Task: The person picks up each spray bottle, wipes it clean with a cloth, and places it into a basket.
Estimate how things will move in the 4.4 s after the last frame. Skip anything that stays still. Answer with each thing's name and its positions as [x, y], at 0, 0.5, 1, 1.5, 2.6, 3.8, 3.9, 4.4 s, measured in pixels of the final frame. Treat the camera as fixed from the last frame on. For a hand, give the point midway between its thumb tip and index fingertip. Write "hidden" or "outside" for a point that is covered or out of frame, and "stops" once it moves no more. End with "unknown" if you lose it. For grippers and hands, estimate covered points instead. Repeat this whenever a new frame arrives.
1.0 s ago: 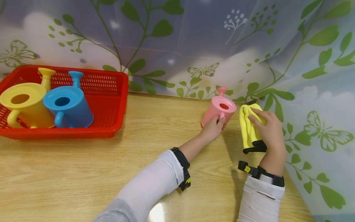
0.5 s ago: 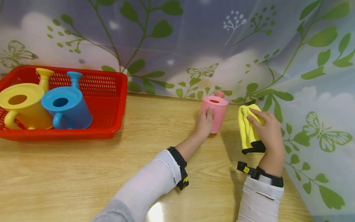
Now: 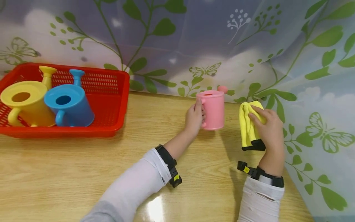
pink watering can: [212, 110] [209, 112] [192, 112] [178, 106] [168, 100] [171, 99] [172, 98] [169, 94]
yellow cloth with black trim: [250, 125] [249, 123] [243, 121] [224, 118] [193, 124] [186, 118] [185, 115] [181, 110]
left hand: [200, 105] [190, 105] [170, 106] [155, 105] [147, 104] [153, 109] [155, 109] [157, 111]
right hand: [248, 111] [247, 110] [240, 108] [222, 109] [188, 125] [182, 117] [181, 115] [178, 108]

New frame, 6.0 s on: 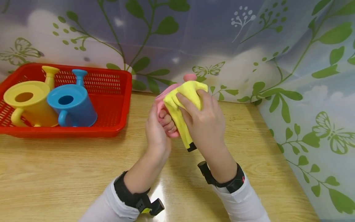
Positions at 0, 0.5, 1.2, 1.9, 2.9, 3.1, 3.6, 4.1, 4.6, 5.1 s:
pink watering can: [165, 95] [170, 96] [172, 102] [172, 103] [174, 102] [173, 102] [172, 104] [171, 104] [173, 110] [175, 111]
yellow cloth with black trim: [181, 105] [185, 112] [195, 122] [202, 132] [198, 125] [196, 121] [192, 115] [189, 109] [188, 102] [188, 96]
left hand: [160, 110] [157, 109] [154, 108] [152, 107] [155, 108] [154, 109] [158, 110] [160, 111] stops
right hand: [179, 102] [182, 108] [189, 117] [197, 127] [194, 119] [192, 116] [189, 108] [188, 102] [186, 94] [186, 86]

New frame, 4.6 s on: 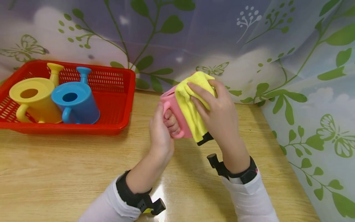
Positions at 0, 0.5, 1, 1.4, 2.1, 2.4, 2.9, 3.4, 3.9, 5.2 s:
pink watering can: [176, 110] [179, 111] [174, 104] [175, 104] [178, 104] [179, 104] [178, 104] [178, 103] [179, 104] [183, 108]
yellow cloth with black trim: [192, 102] [193, 95] [194, 103] [198, 109] [204, 121] [208, 125] [212, 132] [212, 131] [210, 126] [204, 109]
left hand: [165, 111] [166, 111] [161, 109] [160, 107] [159, 107] [159, 107] [157, 106] [157, 107] [159, 108] [166, 112]
right hand: [190, 94] [191, 86] [192, 93] [194, 100] [201, 112] [203, 116] [207, 123] [208, 122] [205, 116] [202, 99]

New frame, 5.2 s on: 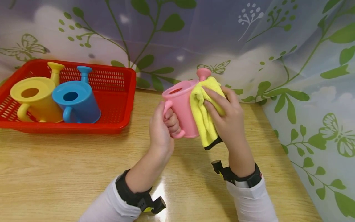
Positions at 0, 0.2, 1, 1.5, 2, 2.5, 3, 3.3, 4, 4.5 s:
yellow cloth with black trim: [205, 109] [205, 106] [206, 108] [208, 115] [209, 121] [214, 130] [219, 134] [218, 132] [215, 122] [211, 111]
right hand: [203, 98] [204, 94] [206, 96] [206, 103] [207, 109] [210, 118] [214, 122] [214, 119] [212, 109] [210, 98]

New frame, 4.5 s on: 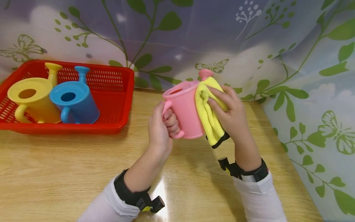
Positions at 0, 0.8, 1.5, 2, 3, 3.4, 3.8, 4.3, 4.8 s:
yellow cloth with black trim: [210, 110] [210, 100] [211, 108] [213, 116] [219, 132] [219, 127] [218, 122] [217, 115] [216, 109]
right hand: [208, 96] [209, 86] [210, 94] [210, 101] [215, 117] [216, 113] [215, 108] [214, 102] [214, 94]

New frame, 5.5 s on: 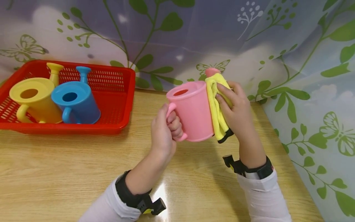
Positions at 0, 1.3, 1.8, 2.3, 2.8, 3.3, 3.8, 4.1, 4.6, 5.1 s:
pink watering can: [192, 110] [190, 107] [192, 109] [192, 109] [190, 108] [186, 106] [183, 104] [180, 101] [175, 99] [182, 104]
yellow cloth with black trim: [217, 106] [219, 116] [218, 105] [218, 100] [216, 109] [218, 118] [218, 124] [221, 129] [230, 125] [236, 122]
left hand: [169, 114] [166, 112] [167, 113] [167, 113] [166, 113] [163, 110] [160, 109] [157, 107] [154, 104] [164, 109]
right hand: [215, 92] [215, 102] [215, 91] [216, 86] [212, 95] [212, 103] [212, 110] [213, 115] [225, 110] [234, 107]

